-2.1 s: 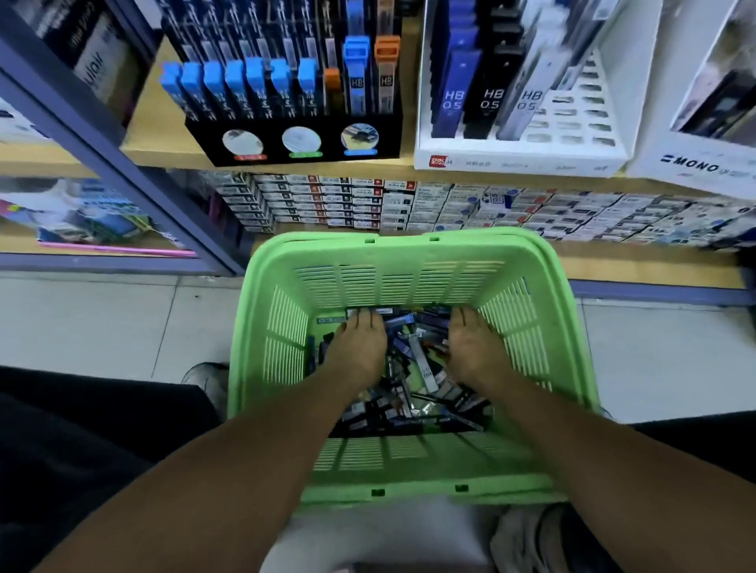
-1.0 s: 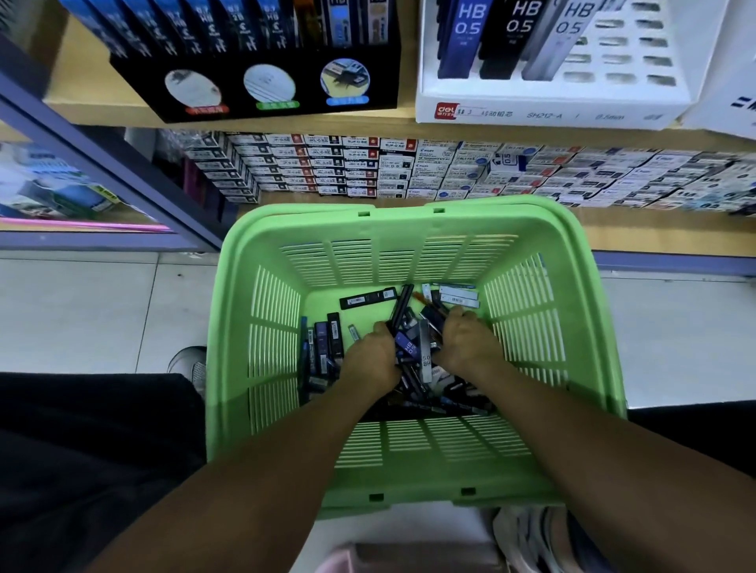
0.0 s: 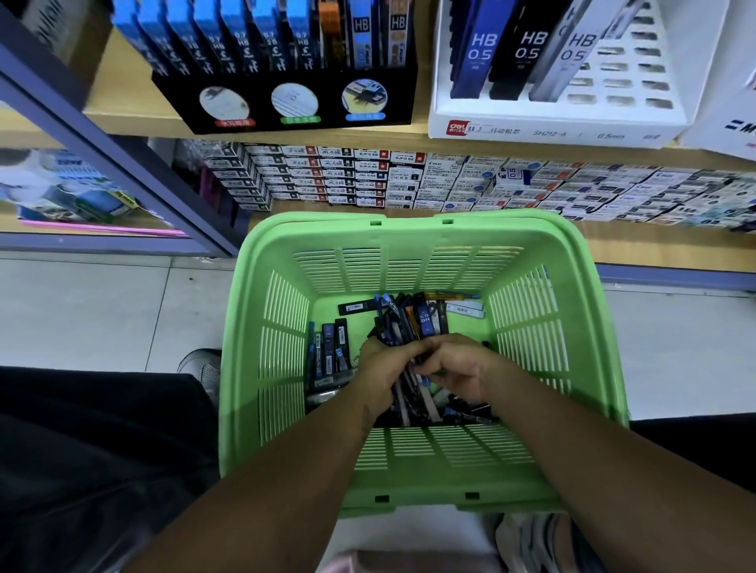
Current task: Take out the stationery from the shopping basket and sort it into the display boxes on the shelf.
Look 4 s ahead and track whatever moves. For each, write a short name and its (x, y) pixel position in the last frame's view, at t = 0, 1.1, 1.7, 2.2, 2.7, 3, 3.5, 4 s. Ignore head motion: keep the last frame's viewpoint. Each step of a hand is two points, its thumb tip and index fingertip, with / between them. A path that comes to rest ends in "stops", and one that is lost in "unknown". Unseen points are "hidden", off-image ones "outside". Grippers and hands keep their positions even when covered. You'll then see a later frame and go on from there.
bunch of pencil lead cases: (408, 360) (404, 351) (403, 349) (373, 324) (378, 316) (380, 322) (390, 329) (316, 215)
left hand: (438, 345)/(414, 346) (433, 373)/(421, 339) (420, 377)/(421, 354) (399, 325)/(392, 319) (407, 317)/(400, 313) (420, 339)/(395, 314) (420, 355)/(416, 329) (363, 262)/(361, 236)
right hand: (418, 379)/(404, 355) (426, 317)/(414, 290) (405, 302)/(397, 304) (427, 331)/(424, 327) (387, 371)/(387, 360) (426, 360)/(418, 347) (416, 310)/(381, 274) (412, 188)/(415, 195)

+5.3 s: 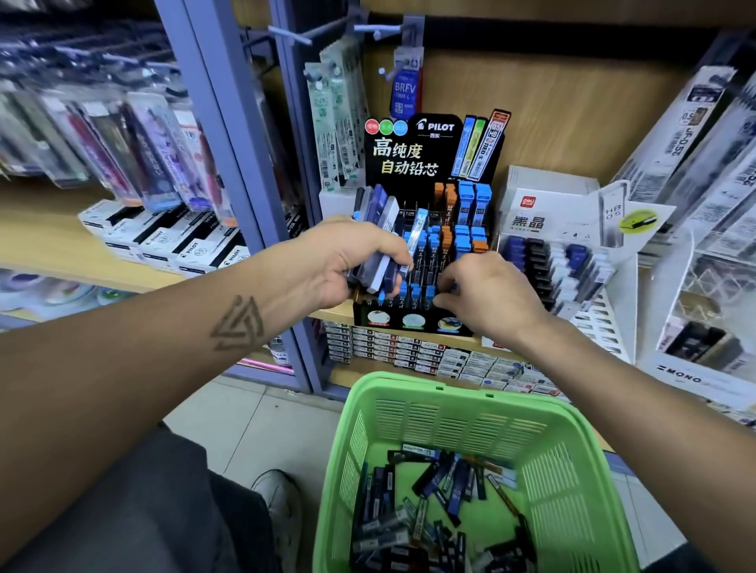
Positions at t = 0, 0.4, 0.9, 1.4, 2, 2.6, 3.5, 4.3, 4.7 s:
bunch of pencil lead cases: (378, 236) (379, 240) (391, 252) (375, 232) (357, 227) (372, 233) (470, 239) (553, 244) (549, 238)
blue-capped Pilot lead case: (416, 232) (417, 235) (431, 249) (458, 246) (438, 253) (435, 273) hidden hidden hidden
navy blue HB lead case: hidden hidden hidden hidden hidden hidden (541, 258) (619, 268) (589, 258)
left hand: (406, 270)/(394, 255) (407, 273)/(386, 254) (419, 287)/(411, 275) (405, 258)/(400, 250) (390, 251)/(387, 249) (404, 256)/(406, 255) (511, 253)/(490, 248) (589, 253)/(591, 252) (587, 244)/(582, 245)
right hand: (433, 296)/(443, 296) (457, 291)/(436, 287) (460, 254)/(450, 243) (470, 230)/(472, 222) (436, 254)/(434, 245) (440, 266)/(423, 265) (539, 253)/(531, 247) (622, 255)/(628, 241) (584, 265)/(584, 250)

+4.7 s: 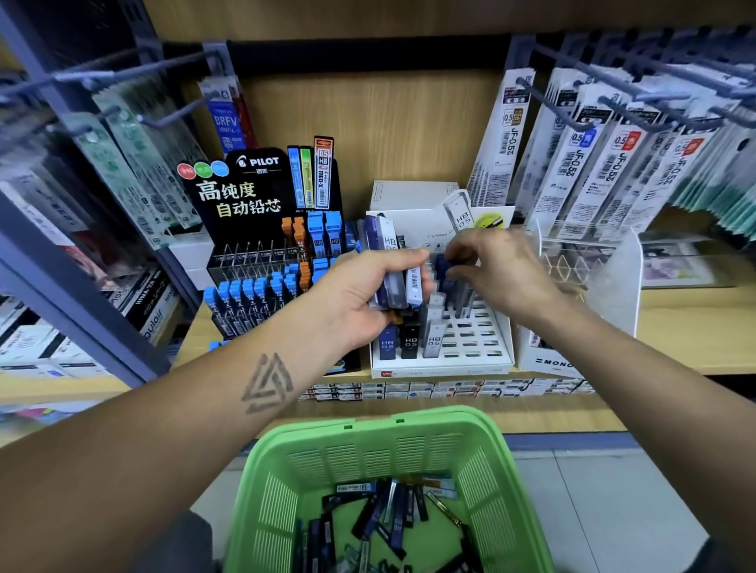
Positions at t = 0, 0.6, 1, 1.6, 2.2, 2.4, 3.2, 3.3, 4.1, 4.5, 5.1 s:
bunch of pencil lead cases: (393, 262) (388, 270) (387, 278) (439, 282) (486, 305) (506, 316) (515, 326) (515, 325) (500, 324) (509, 336) (419, 283)
pale lavender MONO lead case: (413, 285) (412, 293) (412, 299) (478, 279) (592, 291) (608, 308) (620, 335) (623, 334) hidden hidden hidden
clear grey HB lead case: hidden hidden hidden hidden (545, 289) (570, 300) (584, 314) (581, 313) (559, 314) (584, 329) (520, 298)
navy blue HB lead case: hidden hidden hidden hidden hidden hidden hidden hidden hidden (508, 307) (412, 260)
left hand: (430, 262)/(426, 264) (430, 271)/(425, 274) (429, 272)/(421, 267) (484, 275)/(482, 265) (533, 314)/(524, 311) (548, 325)/(544, 323) (563, 341)/(556, 336) (561, 338)/(554, 334) (549, 347)/(547, 325) (559, 365)/(551, 343) (460, 289)/(463, 285)
right hand: (448, 275)/(444, 261) (449, 273)/(449, 272) (410, 316)/(402, 265) (475, 292)/(474, 261) (601, 284)/(594, 274) (624, 306)/(627, 289) (624, 323)/(624, 310) (613, 313)/(615, 304) (540, 324)/(518, 288) (525, 295)/(543, 285) (504, 272)/(511, 260)

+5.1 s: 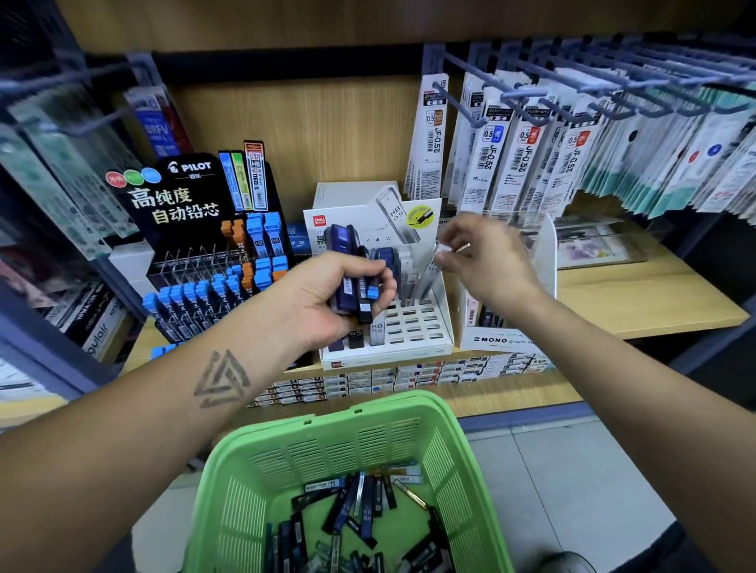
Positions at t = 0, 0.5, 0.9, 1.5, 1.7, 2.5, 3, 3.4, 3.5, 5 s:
bunch of pencil lead cases: (350, 272) (343, 271) (345, 275) (378, 303) (377, 304) (338, 275) (330, 265) (331, 265) (329, 266) (342, 275)
clear grey HB lead case: (430, 274) (404, 285) (400, 293) stops
navy blue HB lead case: (341, 250) (335, 248) (338, 252) (375, 280) (375, 281) (399, 208) (408, 269) (390, 281) (389, 282) (384, 287)
clear grey HB lead case: hidden hidden hidden hidden hidden (325, 280) (316, 264) (315, 264) (313, 265) (419, 237)
left hand: (388, 274)/(390, 270) (381, 279)/(382, 277) (385, 282)/(385, 280) (415, 318)/(421, 306) (417, 318)/(418, 302) (375, 286)/(375, 281) (368, 271)/(372, 266) (368, 271)/(373, 269) (367, 273)/(372, 270) (375, 288)/(381, 286)
right hand: (433, 259)/(438, 247) (414, 276)/(412, 271) (425, 256)/(412, 243) (393, 263)/(389, 249) (380, 273)/(381, 259) (426, 215)/(432, 214) (422, 250)/(416, 238) (395, 272)/(391, 262) (395, 270)/(388, 265) (409, 256)/(407, 229)

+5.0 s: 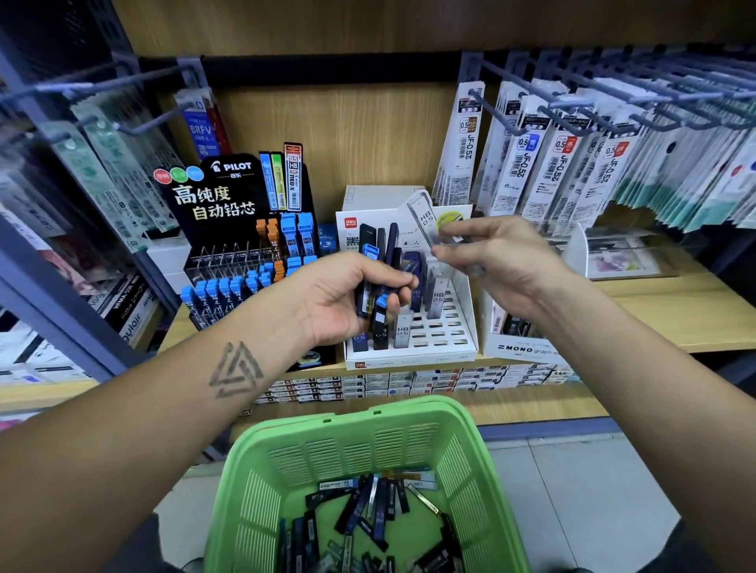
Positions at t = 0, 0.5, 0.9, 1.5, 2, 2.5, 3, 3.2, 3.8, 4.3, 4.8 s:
bunch of pencil lead cases: (377, 278) (376, 275) (380, 273) (383, 277) (384, 279) (393, 294) (399, 295) (396, 294) (356, 254) stops
clear grey HB lead case: (455, 243) (444, 234) (458, 273) (446, 298) (438, 306) stops
navy blue HB lead case: (392, 242) (393, 240) (396, 240) (398, 242) (399, 244) (411, 260) (431, 259) (435, 253) (444, 235) (464, 233) (433, 267)
black HB lead case: (366, 236) (367, 234) (371, 234) (372, 236) (374, 238) (389, 249) (398, 251) (396, 251) (348, 215) stops
left hand: (409, 292)/(415, 290) (410, 289)/(415, 285) (412, 289)/(418, 286) (414, 295)/(421, 292) (415, 295)/(422, 292) (422, 312)/(431, 305) (429, 313)/(447, 302) (426, 314)/(442, 303) (389, 270)/(398, 261) stops
right hand: (441, 261)/(440, 234) (463, 239)/(463, 234) (463, 252)/(467, 246) (452, 289)/(448, 275) (446, 296)/(431, 288) (430, 251)/(428, 252) (440, 227)/(450, 221) (446, 219)/(456, 213) (436, 254)/(433, 232) (449, 245)/(442, 239) (436, 247)/(437, 242)

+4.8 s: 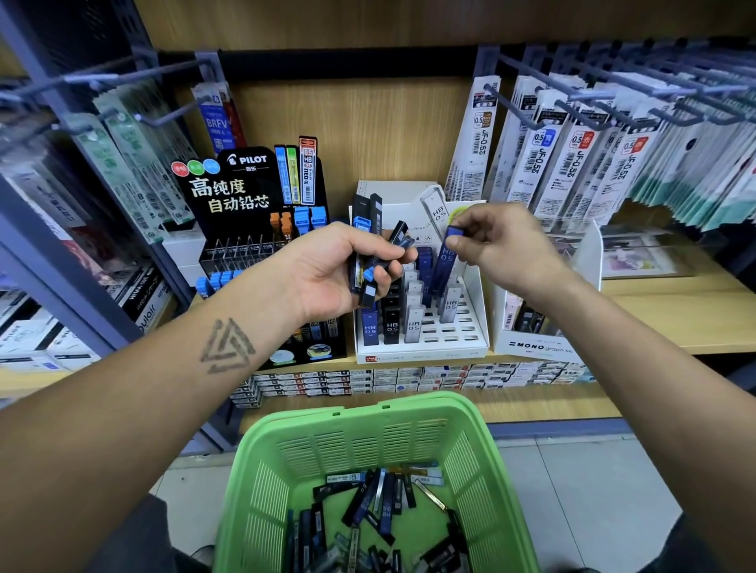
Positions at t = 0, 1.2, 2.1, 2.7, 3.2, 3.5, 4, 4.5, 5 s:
bunch of pencil lead cases: (370, 250) (375, 261) (416, 308) (395, 294) (341, 257) (353, 261) (388, 264) (394, 269) (403, 284)
navy blue HB lead case: (444, 262) (430, 285) hidden hidden (429, 292) (429, 292) (429, 292) (429, 292) hidden
black HB lead case: (360, 209) (369, 221) (427, 255) (459, 209) (415, 254) (458, 242) (474, 241) (461, 255) hidden
left hand: (400, 263)/(409, 254) (406, 279)/(416, 269) (447, 332)/(463, 311) (419, 306)/(437, 287) (364, 268)/(376, 251) (375, 273)/(385, 255) (409, 277)/(421, 259) (414, 283)/(425, 266) (427, 294)/(443, 276)
right hand: (448, 242)/(450, 237) (432, 273)/(429, 273) (431, 237)/(429, 232) (472, 206)/(482, 197) (432, 257)/(423, 246) (467, 230)/(461, 222) (475, 247)/(470, 238) (470, 249)/(466, 237) (448, 227)/(438, 226)

